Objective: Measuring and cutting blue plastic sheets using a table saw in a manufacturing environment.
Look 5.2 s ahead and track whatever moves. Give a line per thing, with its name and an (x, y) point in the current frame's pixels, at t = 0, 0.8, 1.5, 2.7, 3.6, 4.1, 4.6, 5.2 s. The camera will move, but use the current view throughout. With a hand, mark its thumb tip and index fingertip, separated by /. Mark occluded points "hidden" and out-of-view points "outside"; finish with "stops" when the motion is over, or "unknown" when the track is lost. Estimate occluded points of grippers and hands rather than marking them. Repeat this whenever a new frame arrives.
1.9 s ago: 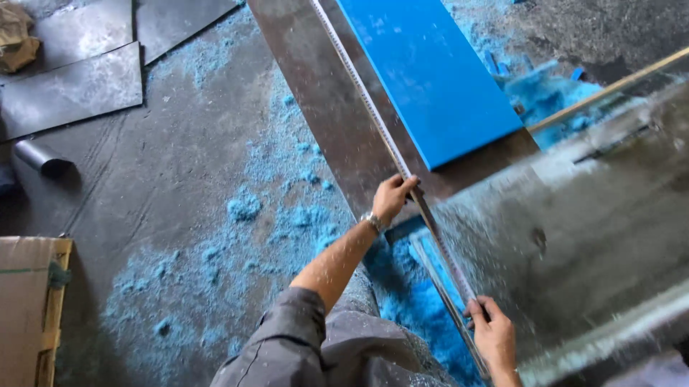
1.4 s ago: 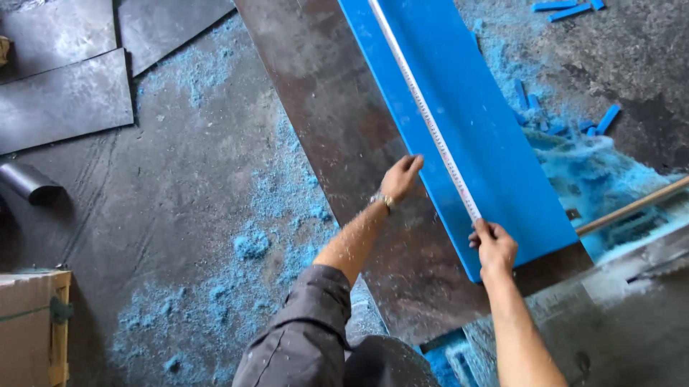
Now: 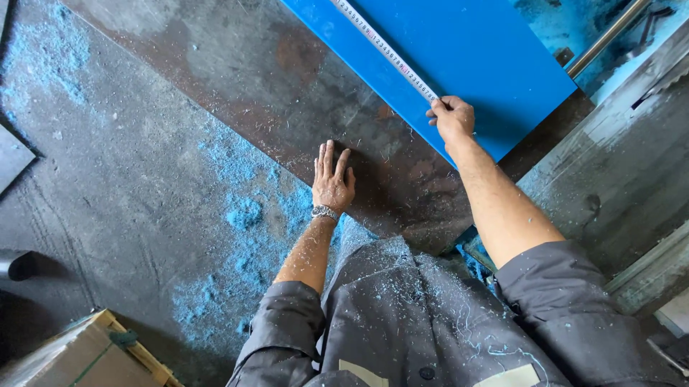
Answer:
long steel ruler: (382, 47) (379, 50) (380, 58) (511, 261) (645, 316) stops
long blue plastic sheet: (452, 59) (452, 59) (452, 59) (452, 59) (452, 59) (452, 59) (452, 59) outside
left hand: (348, 170)/(346, 149) (351, 168)/(342, 146) (348, 167)/(339, 144) (571, 271)/(570, 277) (498, 258)/(486, 256) (479, 192)/(465, 189) outside outside
right hand: (435, 102)/(433, 102) (424, 100)/(424, 102) (423, 103)/(430, 103) (528, 325)/(520, 324) (623, 292)/(648, 290) (570, 271)/(581, 271) (564, 46)/(598, 24) outside

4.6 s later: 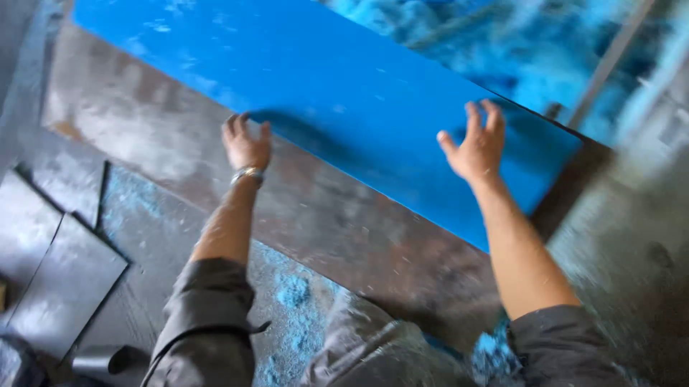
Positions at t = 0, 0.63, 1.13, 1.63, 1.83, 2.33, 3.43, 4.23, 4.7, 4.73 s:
long blue plastic sheet: (323, 91) (344, 104) (321, 94) (308, 171) (358, 198) (393, 212) (407, 221) (419, 209) (431, 220) (431, 220)
left hand: (266, 124)/(246, 113) outside unknown
right hand: (441, 137)/(469, 105) (415, 83)/(445, 72) (407, 75)/(433, 68) (411, 177)/(438, 162) (463, 231)/(511, 229) (461, 300)/(506, 322) (457, 314)/(504, 344) (443, 283)/(475, 301) (377, 300)/(389, 303) (375, 302)/(386, 305)

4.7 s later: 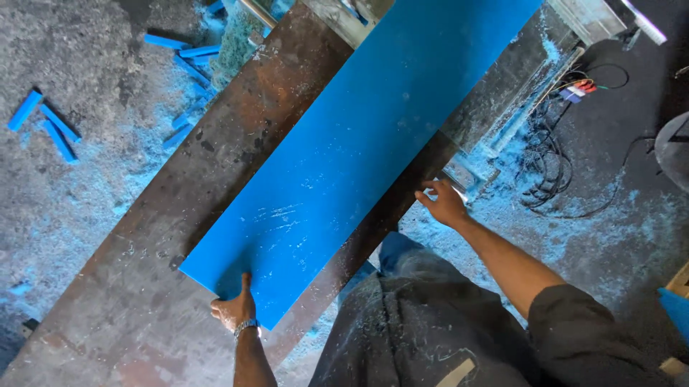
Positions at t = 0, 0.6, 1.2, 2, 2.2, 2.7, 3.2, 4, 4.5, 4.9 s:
long blue plastic sheet: (361, 134) (352, 126) (352, 126) (339, 140) (336, 144) (325, 155) (308, 155) (271, 191) stops
left hand: (250, 275)/(217, 300) (259, 256)/(231, 271) (426, 62)/(403, 48) outside outside outside outside (568, 19)/(556, 0) (550, 39)/(542, 8) (559, 38)/(550, 17)
right hand: (417, 194)/(425, 184) (512, 231)/(510, 231) (511, 105)/(502, 108) (472, 82)/(478, 100) (452, 33)/(457, 31) (557, 119)/(568, 104) (530, 107)/(529, 84) (605, 10)/(598, 25) (567, 1)/(561, 4) outside/(495, 14)

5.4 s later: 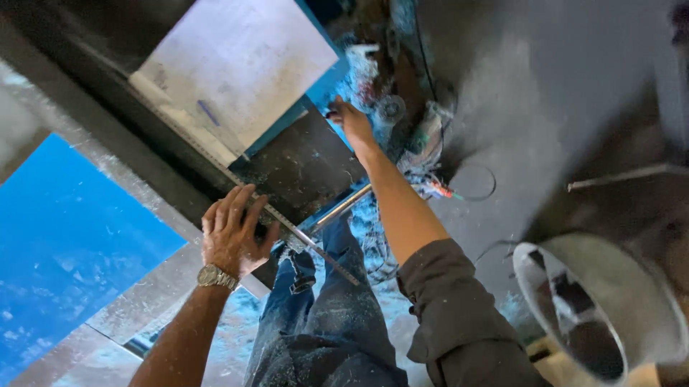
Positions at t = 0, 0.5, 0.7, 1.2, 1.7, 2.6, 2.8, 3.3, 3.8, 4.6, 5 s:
long blue plastic sheet: (70, 242) (70, 242) (70, 242) (70, 242) (70, 242) (111, 251) (112, 238) (111, 247) (106, 252) (100, 230) (15, 223)
left hand: (274, 221)/(263, 195) (253, 216)/(231, 189) (225, 250)/(213, 231) outside/(150, 364) (50, 382)/(70, 370) unknown
right hand: (339, 95)/(329, 106) (324, 148)/(328, 143) (244, 248)/(250, 229) (141, 342)/(149, 332) (135, 283)/(152, 279) (176, 259)/(205, 251) (181, 246)/(208, 246) (186, 241)/(211, 242) (178, 239)/(205, 238) (159, 225)/(193, 229) (90, 242)/(51, 195)

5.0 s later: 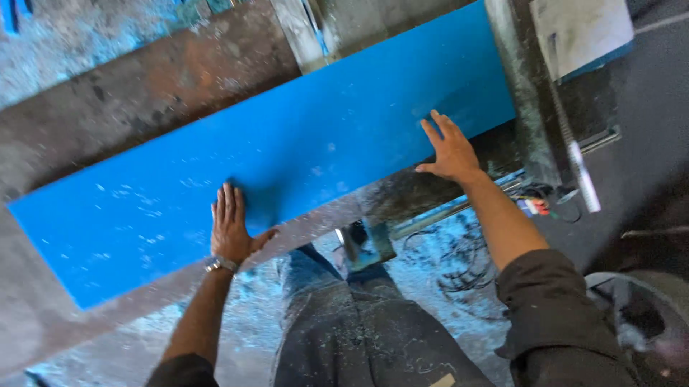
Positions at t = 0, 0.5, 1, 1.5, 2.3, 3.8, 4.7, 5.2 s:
long blue plastic sheet: (280, 151) (303, 143) (305, 138) (313, 126) (316, 122) (315, 117) (311, 109) (308, 109)
rusty metal sliding table: (140, 102) (177, 97) (177, 89) (171, 91) (170, 79) (198, 64) (169, 72) (167, 74)
left hand: (277, 230)/(236, 191) (306, 218)/(272, 168) (304, 218)/(271, 167) (307, 214)/(276, 161) (306, 208)/(274, 152) (307, 201)/(276, 148) (303, 197)/(271, 144) (303, 197)/(270, 141)
right hand: (419, 170)/(425, 121) (440, 158)/(445, 110) (441, 157)/(447, 108) (448, 151)/(456, 102) (447, 148)/(459, 99) (450, 142)/(459, 90) (447, 136)/(457, 82) (446, 134)/(456, 78)

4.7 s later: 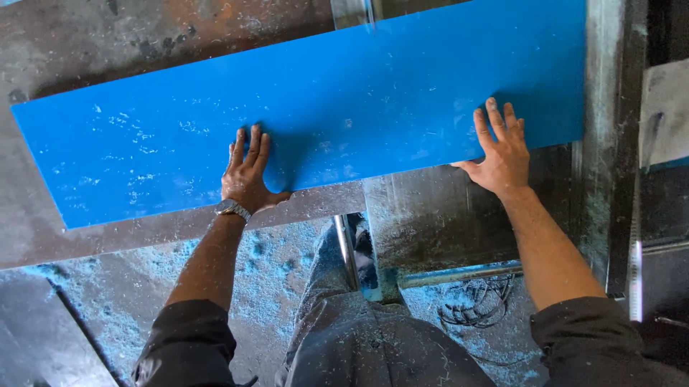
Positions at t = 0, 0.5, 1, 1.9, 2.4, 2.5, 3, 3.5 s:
long blue plastic sheet: (312, 108) (309, 107) (310, 107) (311, 90) (308, 82) (307, 80) (311, 67) (310, 57)
rusty metal sliding table: (162, 38) (159, 39) (169, 33) (175, 5) (163, 2) (161, 1) (140, 185) (146, 167)
left hand: (287, 196)/(263, 135) (287, 196)/(262, 131) (287, 192)/(263, 128) (285, 179)/(261, 115) (283, 173)/(259, 105) (282, 172)/(258, 103) (283, 157)/(260, 85) (283, 138)/(260, 64)
right hand: (452, 166)/(477, 112) (453, 163)/(477, 107) (455, 162)/(481, 104) (458, 150)/(485, 91) (454, 143)/(483, 83) (454, 142)/(483, 82) (457, 129)/(487, 67) (460, 111)/(489, 45)

